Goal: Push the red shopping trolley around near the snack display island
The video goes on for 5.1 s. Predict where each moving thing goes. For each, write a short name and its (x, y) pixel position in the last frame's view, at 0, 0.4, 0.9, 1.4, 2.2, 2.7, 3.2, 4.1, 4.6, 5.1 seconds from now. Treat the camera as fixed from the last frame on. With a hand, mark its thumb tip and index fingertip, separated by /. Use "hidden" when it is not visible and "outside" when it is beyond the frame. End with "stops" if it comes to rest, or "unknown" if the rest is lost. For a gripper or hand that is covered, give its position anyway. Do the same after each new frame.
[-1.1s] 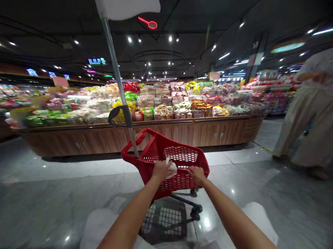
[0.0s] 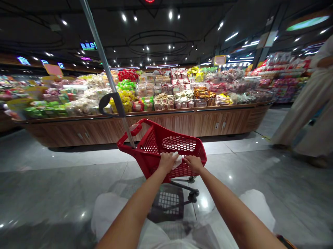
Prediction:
red shopping trolley: (166, 154) (167, 154) (167, 154) (167, 153) (167, 153) (166, 153) (166, 153) (167, 153) (167, 154) (171, 147)
white wiping cloth: (176, 160) (153, 155) (173, 160) (165, 157) (160, 157) (163, 158) (169, 159) (130, 155) (132, 149) (160, 154)
left hand: (177, 159)/(179, 155) (155, 157)/(154, 147) (171, 160)/(174, 155) (168, 159)/(166, 153) (165, 158)/(163, 152) (162, 157)/(166, 152) (170, 158)/(170, 154) (123, 160)/(129, 158) (132, 151)/(134, 145) (156, 157)/(161, 152)
right hand: (184, 158)/(184, 161) (184, 158)/(185, 161) (185, 159)/(185, 161) (184, 158)/(185, 161) (183, 159)/(183, 160) (184, 159)/(184, 161) (184, 159)/(184, 161) (187, 155)/(186, 157) (145, 164)/(145, 150) unknown

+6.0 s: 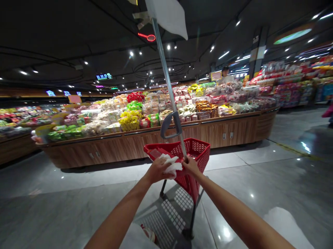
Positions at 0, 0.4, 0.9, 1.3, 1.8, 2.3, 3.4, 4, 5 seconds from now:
red shopping trolley: (182, 160) (185, 160) (184, 161) (189, 160) stops
white wiping cloth: (171, 166) (166, 157) (169, 156) (188, 158) (182, 157) (187, 154) (173, 156) (180, 155) (179, 154)
left hand: (173, 175)/(175, 160) (166, 167)/(165, 151) (171, 164)/(166, 153) (191, 168)/(191, 153) (186, 154)/(185, 148) (195, 161)/(194, 150) (174, 152)/(174, 152) (181, 153)/(183, 150) (190, 156)/(192, 153)
right hand: (182, 162)/(183, 163) (192, 161)/(195, 161) (183, 169)/(185, 167) (197, 164)/(198, 161) (203, 163)/(204, 160) (202, 164)/(203, 161) (201, 162)/(202, 160) (201, 162)/(202, 159) (199, 164)/(199, 159)

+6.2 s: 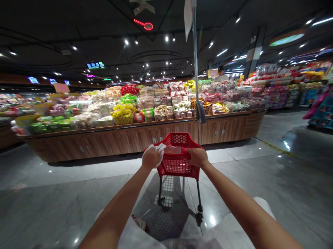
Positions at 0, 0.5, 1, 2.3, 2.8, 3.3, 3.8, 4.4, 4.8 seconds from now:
red shopping trolley: (177, 154) (177, 155) (174, 156) (171, 162) (173, 163) (171, 161) (171, 163) (177, 163) (177, 163)
white wiping cloth: (158, 152) (152, 157) (176, 167) (182, 167) (171, 172) (183, 167) (170, 174) (155, 181) (185, 171)
left hand: (161, 152)/(164, 148) (155, 153)/(156, 156) (174, 158)/(175, 162) (182, 166)/(181, 159) (172, 172)/(170, 164) (183, 166)/(182, 162) (171, 171)/(170, 167) (156, 179)/(154, 172) (186, 169)/(184, 167)
right hand: (189, 159)/(189, 155) (194, 158)/(192, 155) (179, 154)/(178, 156) (187, 169)/(191, 164) (198, 169)/(201, 160) (197, 167)/(200, 159) (183, 165)/(186, 167) (190, 160)/(192, 164) (189, 161)/(191, 166)

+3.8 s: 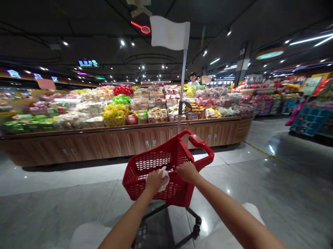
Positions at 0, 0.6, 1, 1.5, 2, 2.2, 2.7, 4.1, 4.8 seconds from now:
red shopping trolley: (164, 168) (171, 168) (170, 168) (171, 170) (172, 170) (173, 169) (172, 171) (171, 169) (174, 163)
white wiping cloth: (163, 179) (146, 188) (178, 176) (143, 189) (165, 182) (142, 191) (179, 179) (163, 182) (151, 188)
left hand: (165, 176)/(163, 172) (148, 185)/(146, 178) (180, 174)/(177, 172) (145, 184)/(144, 176) (166, 181)/(166, 175) (145, 189)/(146, 182) (180, 178)/(179, 174) (166, 180)/(164, 174) (151, 186)/(152, 183)
right hand: (177, 170)/(180, 172) (184, 164)/(186, 169) (183, 166)/(185, 171) (181, 166)/(183, 171) (184, 168)/(186, 173) (185, 168)/(188, 173) (183, 169)/(185, 174) (180, 170)/(181, 173) (188, 161)/(188, 164)

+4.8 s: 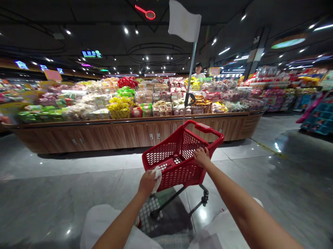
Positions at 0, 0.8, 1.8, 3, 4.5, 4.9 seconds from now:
red shopping trolley: (178, 156) (188, 156) (172, 156) (164, 158) stops
white wiping cloth: (156, 178) (168, 175) (163, 180) (156, 181) (170, 171) (154, 166)
left hand: (156, 177)/(156, 174) (168, 176)/(173, 169) (162, 183)/(165, 178) (154, 179)/(159, 178) (175, 169)/(173, 162) (155, 166)/(160, 161)
right hand: (193, 154)/(193, 158) (178, 184)/(181, 182) (177, 179)/(183, 181) (176, 175)/(181, 181) (182, 170)/(183, 174) (182, 172)/(184, 175)

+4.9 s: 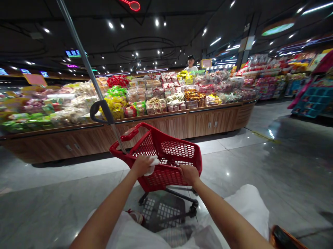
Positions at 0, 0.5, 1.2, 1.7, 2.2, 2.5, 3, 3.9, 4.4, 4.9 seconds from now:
white wiping cloth: (151, 165) (167, 169) (139, 164) (172, 171) (147, 165) (160, 162) (145, 163) (146, 161) (163, 165) (154, 162)
left hand: (152, 165)/(156, 159) (171, 163)/(166, 165) (139, 161)/(142, 155) (173, 167)/(173, 162) (151, 160)/(151, 158) (174, 166)/(172, 161) (146, 161)/(150, 155) (147, 159)/(151, 156) (165, 163)/(165, 161) (155, 161)/(158, 158)

